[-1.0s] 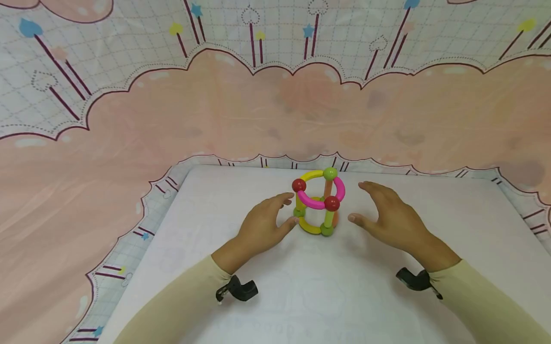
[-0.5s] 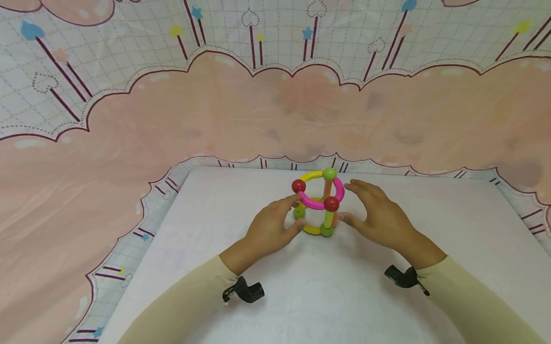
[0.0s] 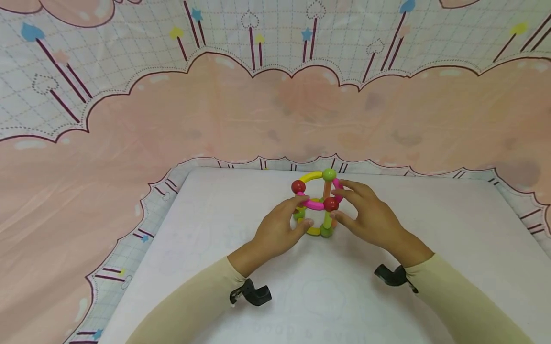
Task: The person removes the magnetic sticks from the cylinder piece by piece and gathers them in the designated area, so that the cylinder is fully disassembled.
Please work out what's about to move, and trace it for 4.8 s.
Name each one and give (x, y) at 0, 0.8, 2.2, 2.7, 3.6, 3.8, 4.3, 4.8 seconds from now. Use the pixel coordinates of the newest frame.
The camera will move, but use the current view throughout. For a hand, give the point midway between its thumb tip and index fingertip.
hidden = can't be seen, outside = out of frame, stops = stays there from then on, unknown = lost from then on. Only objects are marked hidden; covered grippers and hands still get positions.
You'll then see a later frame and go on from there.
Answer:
pink curved magnetic stick: (312, 204) (312, 204) (311, 204) (309, 206) (299, 203) stops
left hand: (305, 210) (316, 208) (316, 208) (313, 209) (297, 207) (295, 208) (292, 207) (290, 209)

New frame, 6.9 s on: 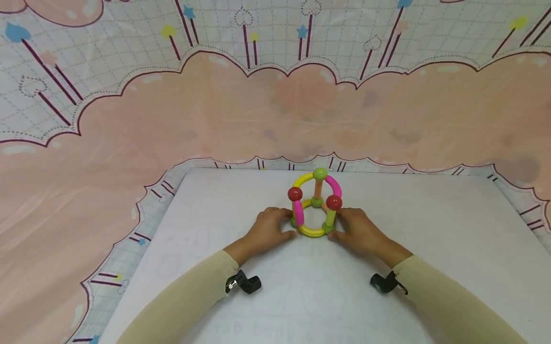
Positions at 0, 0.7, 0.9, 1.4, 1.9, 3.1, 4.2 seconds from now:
pink curved magnetic stick: (299, 213) (309, 219) (312, 220) (313, 220) (313, 220) (312, 225) (313, 226)
left hand: (289, 224) (291, 233) (292, 235) (289, 231) (287, 210) (299, 208) (300, 208)
right hand: (324, 224) (329, 224) (329, 224) (334, 225) (326, 233) (305, 228) (304, 227)

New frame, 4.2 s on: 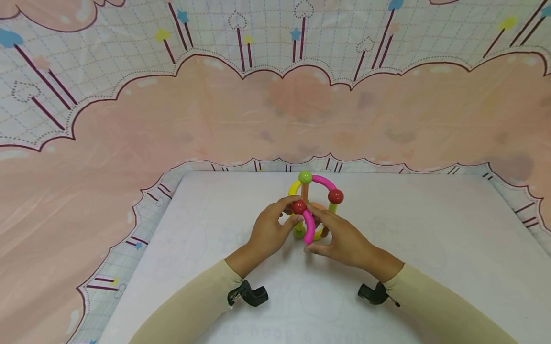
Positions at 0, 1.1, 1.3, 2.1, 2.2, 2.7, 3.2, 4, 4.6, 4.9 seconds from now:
pink curved magnetic stick: (310, 226) (318, 228) (323, 230) (346, 232) (350, 232) (365, 227) (379, 228) (396, 232) (400, 237) (402, 239)
right hand: (301, 228) (305, 228) (311, 231) (335, 234) (339, 234) (354, 230) (368, 230) (385, 234) (390, 240) (390, 243)

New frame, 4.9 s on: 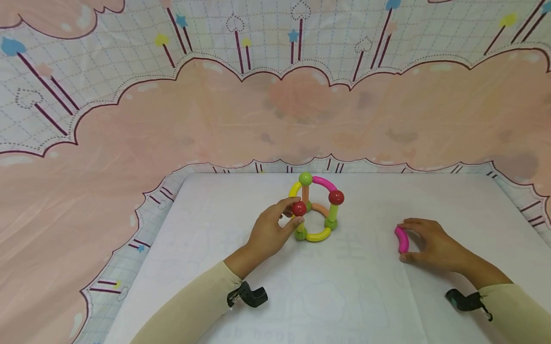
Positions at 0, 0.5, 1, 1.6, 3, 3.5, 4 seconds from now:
red magnetic ball: (300, 208) (300, 208) (300, 208) (300, 208) (312, 216) (322, 217) (322, 216)
yellow curved magnetic stick: (294, 189) (294, 189) (294, 189) (294, 189) (296, 204) (301, 211) (302, 211)
left hand: (295, 211) (296, 211) (293, 208) (288, 220) (301, 243) (306, 249) (304, 239)
right hand: (392, 243) (394, 243) (385, 236) (346, 238) (327, 233) (326, 226) (329, 222)

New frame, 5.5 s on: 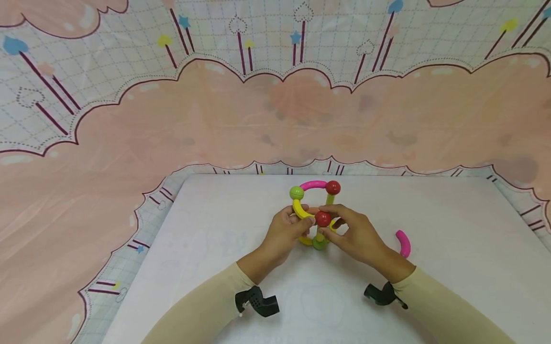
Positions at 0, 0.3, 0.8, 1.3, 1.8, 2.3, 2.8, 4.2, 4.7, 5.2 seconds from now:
red magnetic ball: (323, 219) (323, 219) (323, 219) (323, 219) (323, 219) (323, 219) (324, 217) (326, 214) (350, 207) (361, 197)
left hand: (306, 213) (305, 213) (301, 219) (295, 220) (288, 216) (299, 233) (317, 234) stops
right hand: (314, 222) (314, 222) (314, 222) (315, 222) (315, 222) (315, 221) (316, 220) (319, 216) (341, 209) (355, 198)

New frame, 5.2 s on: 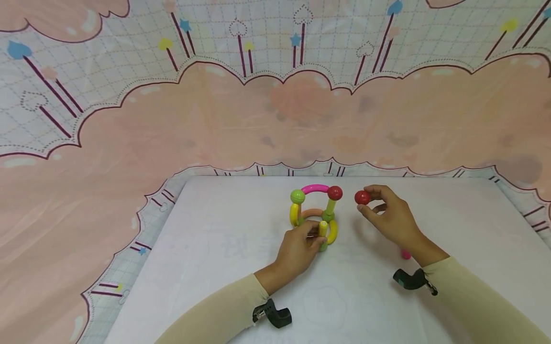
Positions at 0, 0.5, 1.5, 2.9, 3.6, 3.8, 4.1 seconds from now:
red magnetic ball: (362, 198) (364, 190) (359, 184) stops
right hand: (356, 199) (358, 190) (354, 185) (357, 186) (353, 193) (349, 200) (343, 211)

